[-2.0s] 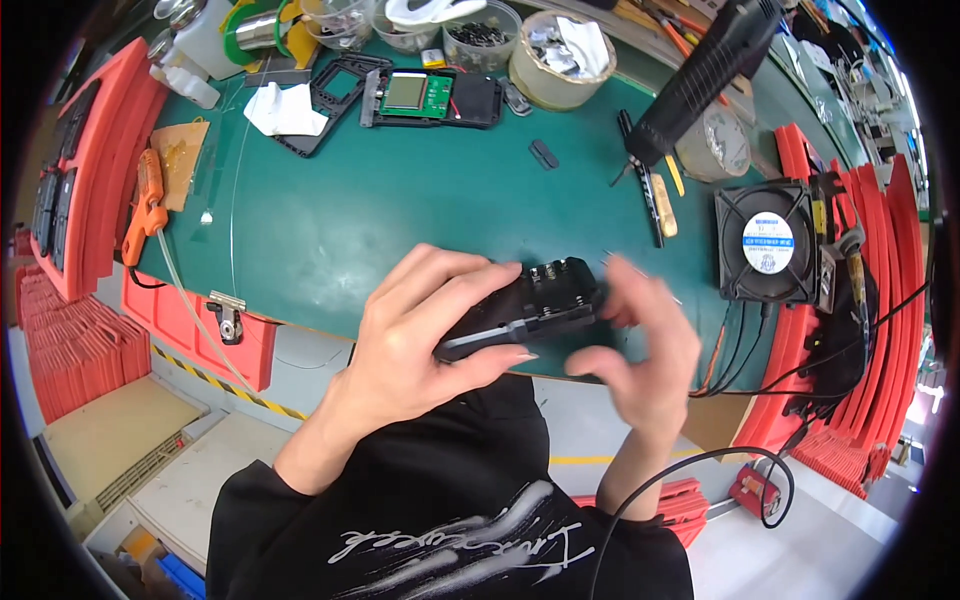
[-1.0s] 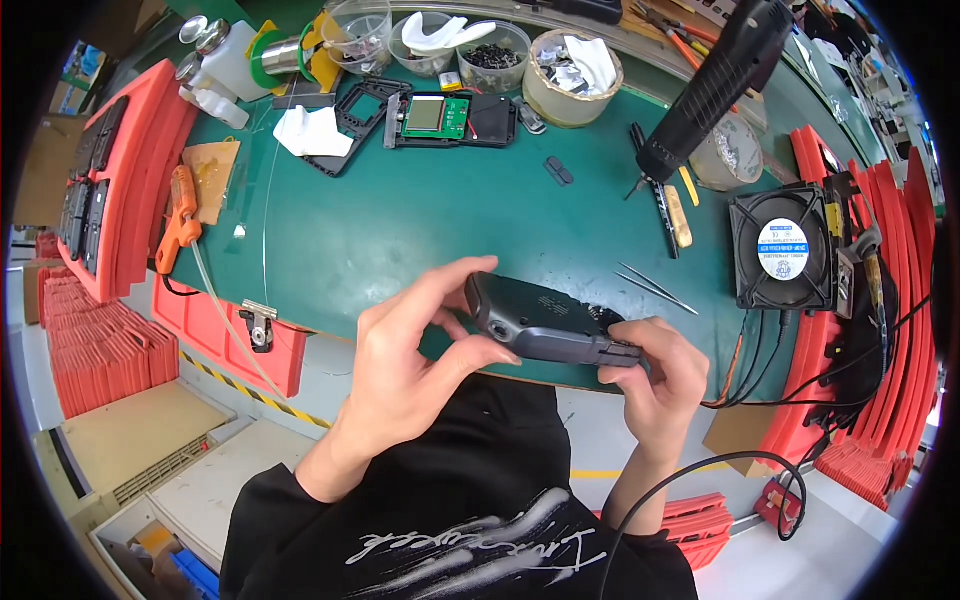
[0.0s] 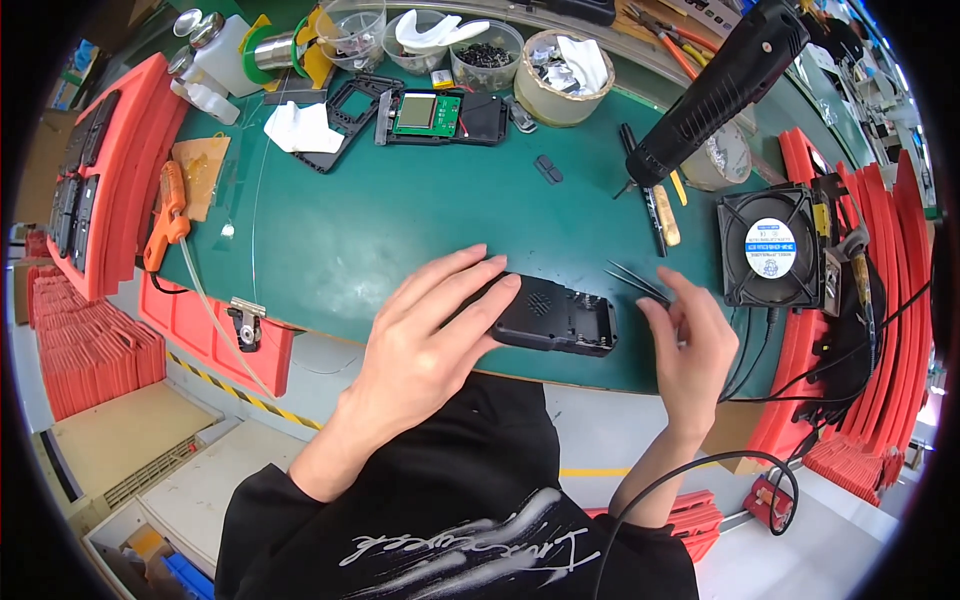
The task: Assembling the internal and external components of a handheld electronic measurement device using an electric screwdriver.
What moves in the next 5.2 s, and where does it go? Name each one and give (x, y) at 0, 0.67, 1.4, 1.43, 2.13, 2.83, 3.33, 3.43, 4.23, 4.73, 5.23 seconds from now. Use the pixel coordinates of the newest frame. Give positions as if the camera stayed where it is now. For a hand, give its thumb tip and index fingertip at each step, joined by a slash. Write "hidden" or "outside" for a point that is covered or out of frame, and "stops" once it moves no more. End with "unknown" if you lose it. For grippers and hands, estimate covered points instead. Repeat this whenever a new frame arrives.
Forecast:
black handheld meter: (547, 313) (572, 306) (564, 292) (563, 292) (552, 285) (549, 288) (559, 285) (558, 284) hidden hidden (502, 312)
black electric screwdriver: (715, 93) (698, 83) (740, 373) (735, 372) (688, 353) (658, 327) (689, 307) (688, 308) (632, 333) (629, 320) (599, 239)
metal tweezers: (641, 283) (653, 262) stops
left hand: (491, 342)/(515, 281) (543, 353)/(545, 266) (532, 332)/(540, 260) (532, 331)/(539, 261) (537, 326)/(545, 259) (545, 323)/(548, 257) (551, 320)/(554, 258) (552, 320)/(554, 257) (527, 327)/(535, 264) (527, 322)/(535, 263) (530, 322)/(524, 285)
right hand: (636, 321)/(650, 299) (686, 64)/(721, 52) (833, 490)/(773, 291) (829, 495)/(765, 295) (776, 514)/(625, 278) (748, 478)/(619, 259) (563, 309)/(640, 265) (560, 313)/(640, 263) (506, 338)/(586, 279) (502, 323)/(571, 270) (500, 303)/(547, 238)

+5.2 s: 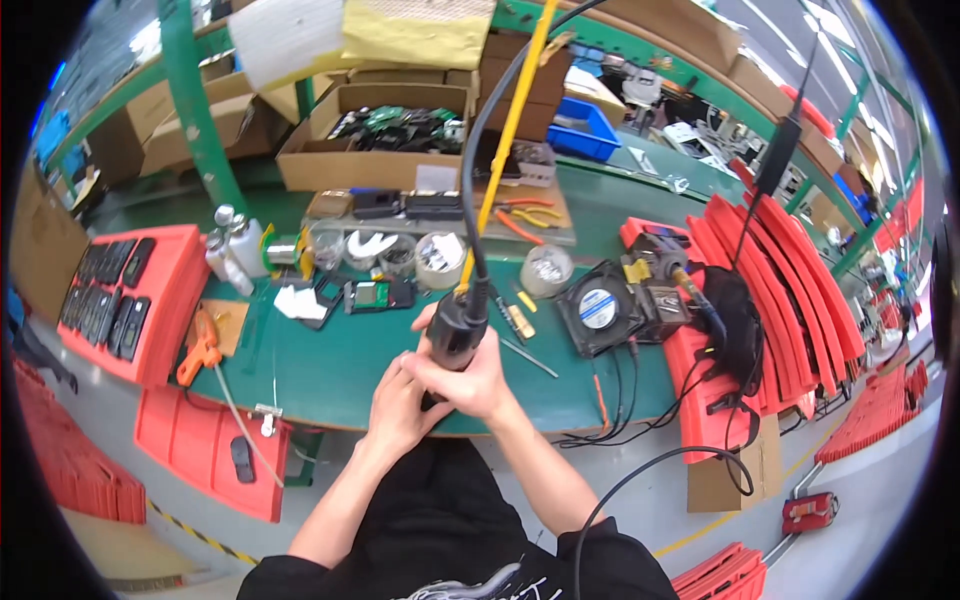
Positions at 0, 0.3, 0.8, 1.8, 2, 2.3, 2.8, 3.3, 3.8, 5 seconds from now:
black handheld meter: (430, 400) (459, 380) (435, 338) (440, 334) (434, 338) (430, 347) (435, 342) (451, 338) (456, 344) (423, 337)
black electric screwdriver: (454, 330) (508, 282) (508, 232) stops
left hand: (450, 406)/(439, 380) (453, 404)/(444, 365) (420, 363)/(413, 330) (425, 341)/(417, 303) (425, 344)/(411, 307) (430, 355)/(411, 313) (436, 361)/(421, 314) (447, 357)/(430, 318) (442, 373)/(438, 334) (416, 343)/(426, 339)
right hand: (410, 362)/(422, 328) (445, 302)/(464, 269) (497, 252)/(525, 221) (466, 347)/(477, 328) (470, 350)/(471, 328) (461, 360)/(458, 329) (455, 359)/(450, 322) (460, 341)/(460, 324) (468, 326)/(457, 323) (446, 360)/(446, 350)

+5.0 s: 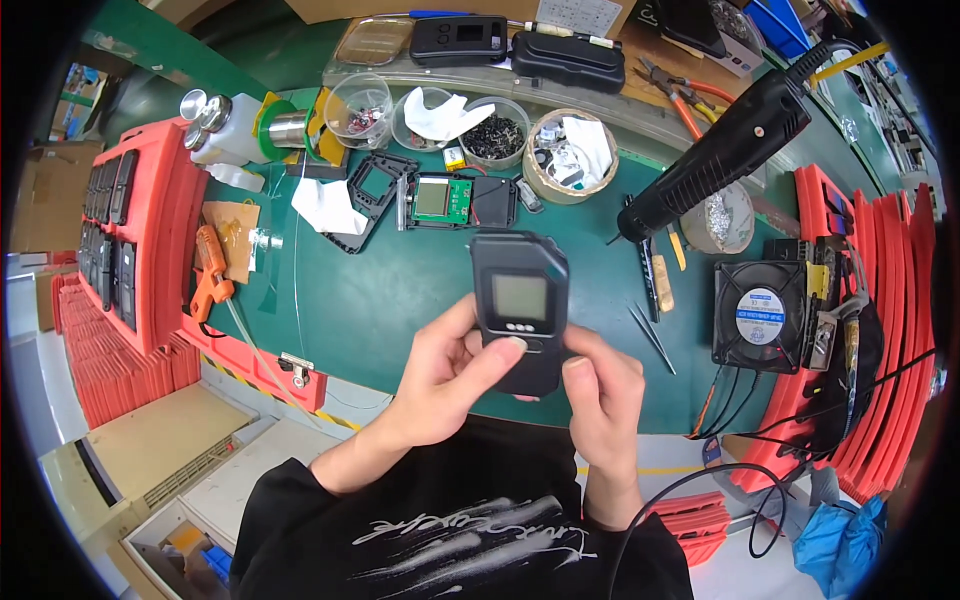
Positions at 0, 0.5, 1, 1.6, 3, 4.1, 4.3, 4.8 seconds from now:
black handheld meter: (521, 312) (527, 307) (474, 340) (422, 415) (239, 344) stops
black handheld meter with white sticker: (125, 282) (125, 282) (125, 282) (125, 282) (125, 282) (125, 282) (125, 284) (122, 335)
left hand: (509, 339)/(525, 314) (533, 347)/(524, 305) (523, 366)/(497, 286) (466, 432)/(468, 376) (244, 332)/(252, 332) (131, 303)/(132, 311) (140, 289)/(132, 314) (121, 322)/(108, 319)
right hand: (548, 362)/(552, 332) (543, 352)/(549, 319) (504, 401)/(503, 354) (553, 410)/(544, 401) (536, 382)/(545, 379) (527, 385)/(531, 386) (523, 386)/(528, 389) (538, 385)/(536, 381)

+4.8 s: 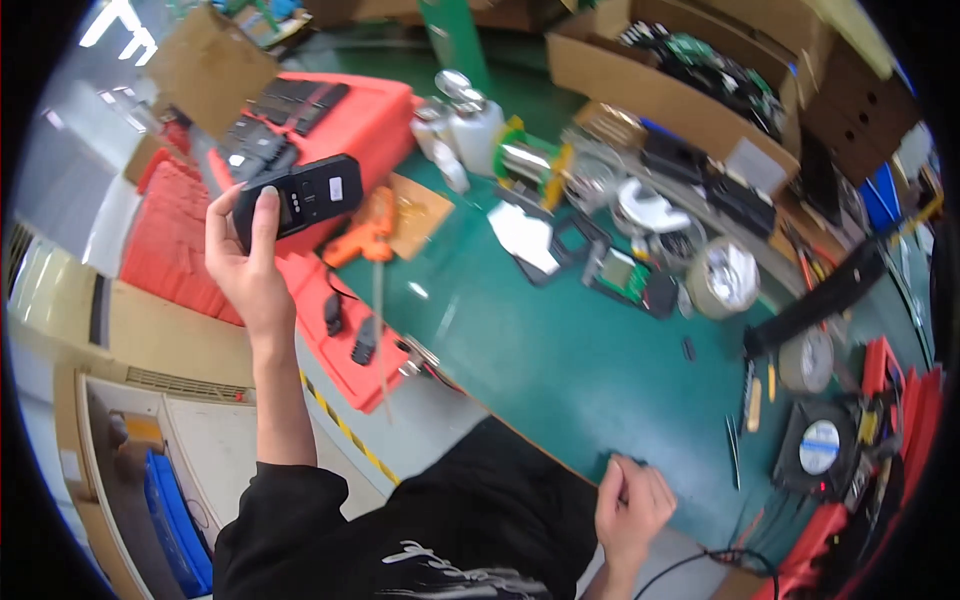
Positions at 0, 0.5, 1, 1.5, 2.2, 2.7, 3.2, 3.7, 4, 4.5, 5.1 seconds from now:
black handheld meter with white sticker: (297, 198) (644, 423) (680, 424) (688, 440) (692, 460) (628, 445) (637, 419) stops
left hand: (285, 195)/(268, 183) (669, 409)/(673, 330) (668, 445)/(677, 380) (676, 467)/(687, 415) (670, 483)/(683, 431) (632, 478)/(646, 393) (576, 476)/(595, 455) (448, 419)/(443, 424) (479, 407)/(474, 408) (478, 348)/(473, 349) (473, 440)/(465, 429)
right hand: (626, 462)/(624, 458) (679, 470)/(660, 446) (676, 477)/(660, 463) (673, 466)/(669, 460) (661, 480)/(660, 473) (640, 473)/(660, 460) (609, 492)/(621, 486) (614, 487)/(611, 488) (578, 471)/(566, 481) (601, 400)/(599, 408) (595, 497)/(601, 492)

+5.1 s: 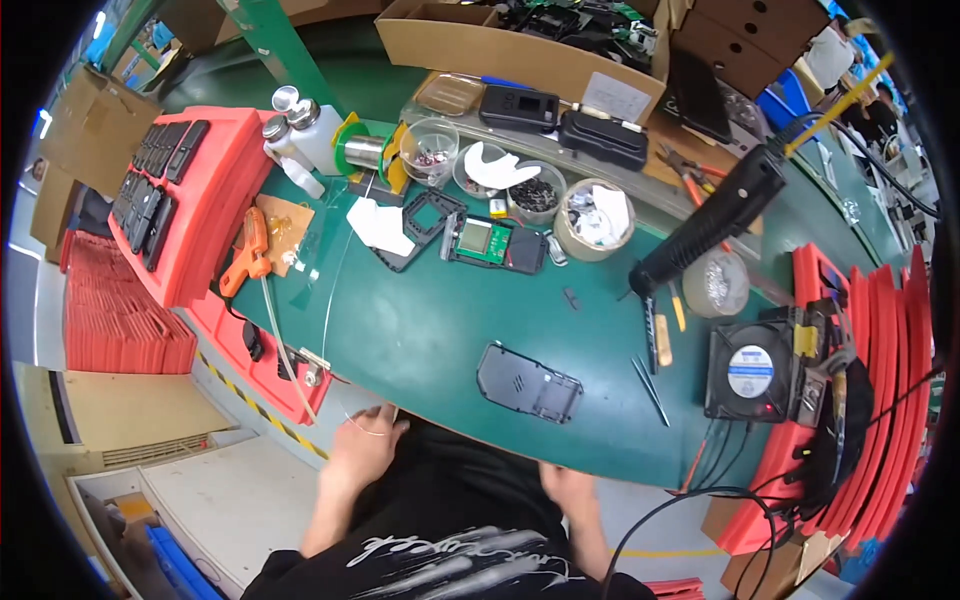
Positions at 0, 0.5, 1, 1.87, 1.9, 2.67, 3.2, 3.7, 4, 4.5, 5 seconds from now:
black handheld meter with white sticker: (530, 384) (557, 402) (500, 361) (500, 361) (500, 361) (500, 361) (500, 361) (500, 361) (500, 361) (500, 361) hidden
left hand: (403, 430)/(394, 420) (533, 410)/(544, 380) (620, 399)/(608, 408) (608, 353)/(613, 360) (607, 356)/(612, 362) (589, 361)/(600, 352) (591, 366)/(605, 356) (600, 350)/(611, 349) (609, 343)/(613, 348) (608, 351)/(602, 372) (598, 342)/(594, 366)
right hand: (538, 458)/(544, 451) (571, 437)/(575, 420) (600, 393)/(595, 387) (608, 352)/(599, 347) (608, 353)/(598, 348) (599, 349)/(586, 327) (596, 348)/(591, 330) (611, 326)/(607, 340) (599, 395)/(586, 405) (624, 392)/(611, 367) (618, 465)/(619, 428)

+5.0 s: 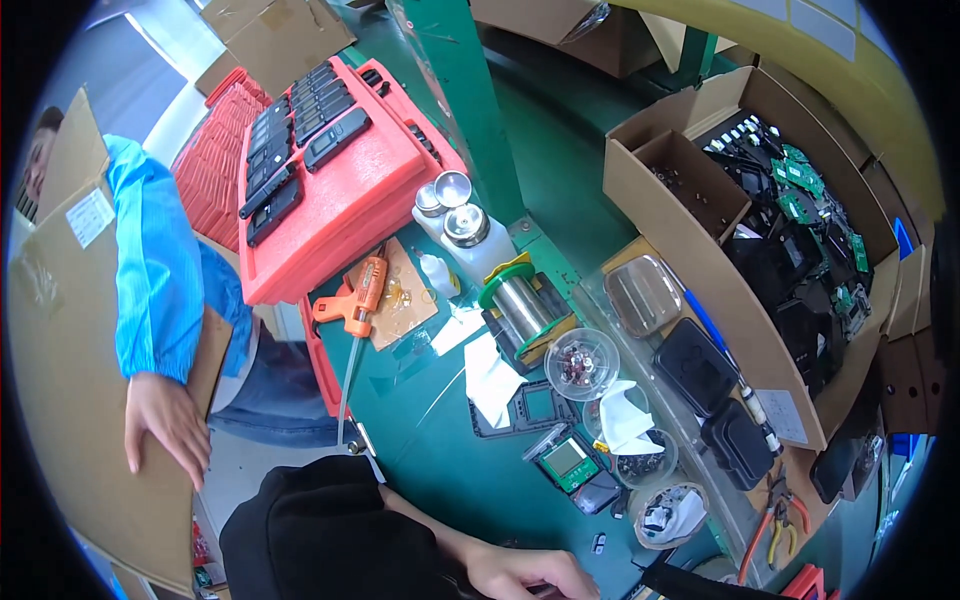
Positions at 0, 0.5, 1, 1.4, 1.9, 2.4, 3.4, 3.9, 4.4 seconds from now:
right hand: outside outside outside outside outside/(560, 584) (566, 596)/(572, 576) outside/(563, 578) (551, 599)/(557, 578) outside/(557, 579)

